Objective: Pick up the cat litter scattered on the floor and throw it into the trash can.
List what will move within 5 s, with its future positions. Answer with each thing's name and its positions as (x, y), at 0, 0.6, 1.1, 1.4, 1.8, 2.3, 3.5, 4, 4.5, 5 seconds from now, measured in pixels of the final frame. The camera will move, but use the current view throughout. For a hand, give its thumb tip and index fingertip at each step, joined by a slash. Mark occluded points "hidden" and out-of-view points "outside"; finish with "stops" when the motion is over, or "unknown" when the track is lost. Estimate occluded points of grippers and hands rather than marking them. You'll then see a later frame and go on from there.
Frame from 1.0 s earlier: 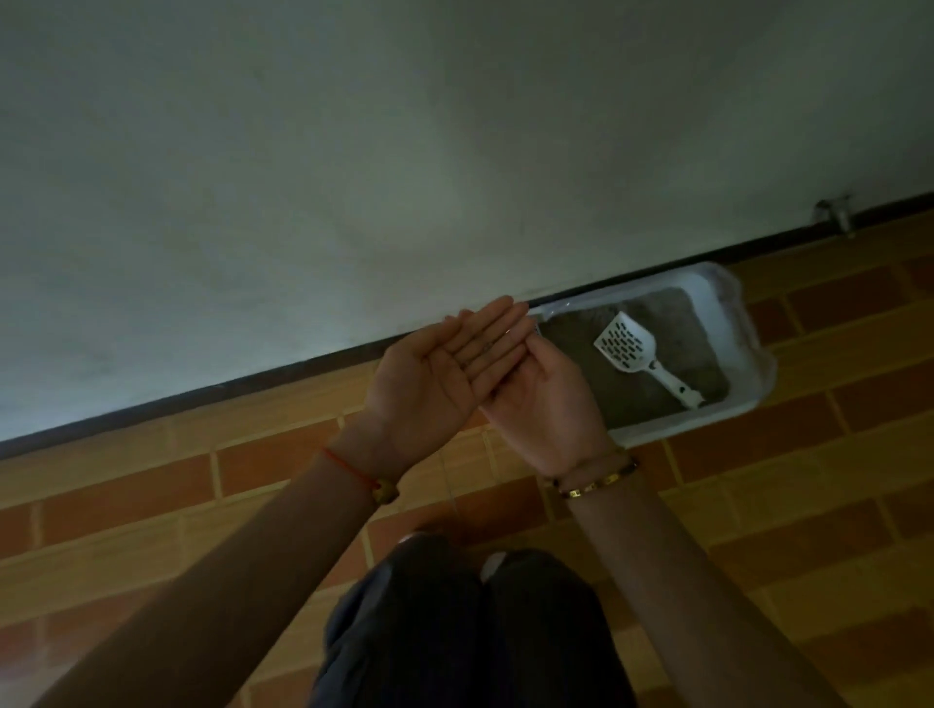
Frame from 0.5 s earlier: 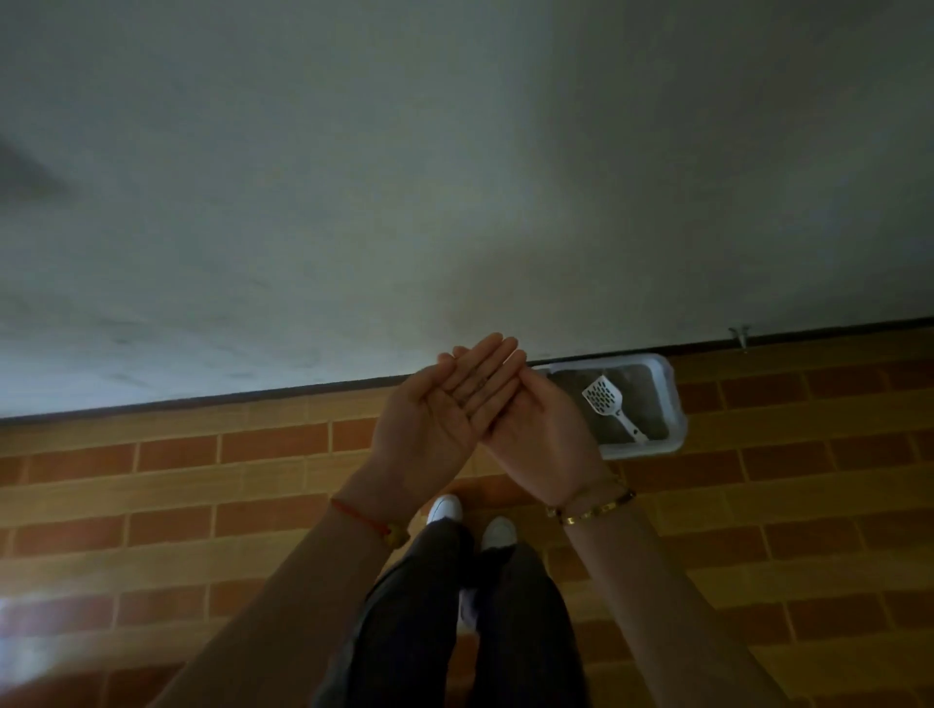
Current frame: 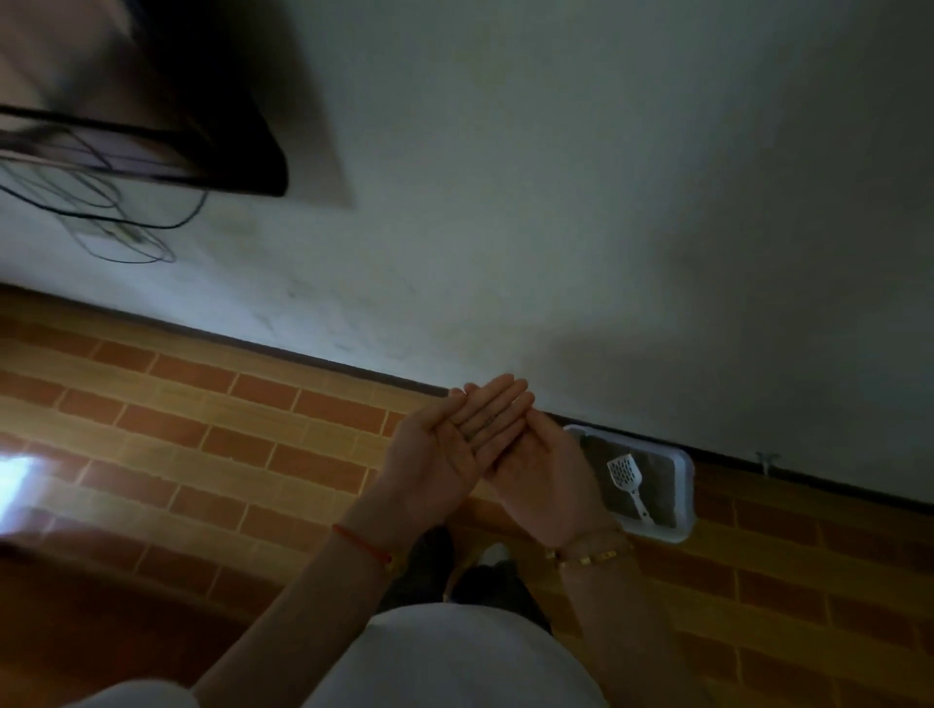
small bunch of cat litter granules: (476, 429) (200, 483) outside outside outside outside outside outside outside outside
left hand: (471, 395)/(515, 391) (162, 461)/(225, 422) outside outside outside outside outside outside outside outside
right hand: (521, 408)/(471, 399) (240, 436)/(190, 466) outside outside outside outside outside outside outside outside

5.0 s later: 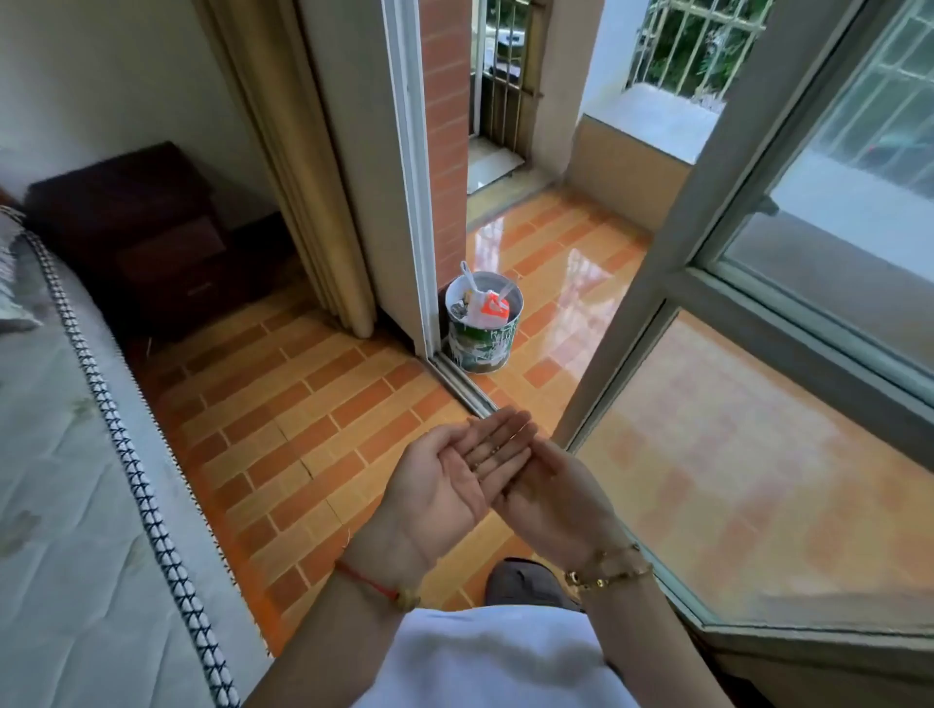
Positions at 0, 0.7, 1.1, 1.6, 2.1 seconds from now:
small bunch of cat litter granules: (492, 450) (470, 222) (476, 185) (478, 171) hidden
left hand: (479, 429)/(526, 423) (461, 213)/(489, 208) (470, 173)/(492, 173) (477, 159)/(492, 168) (479, 186)/(483, 204)
right hand: (518, 434)/(470, 429) (494, 211)/(475, 209) (510, 179)/(491, 180) (511, 164)/(494, 169) (503, 191)/(493, 204)

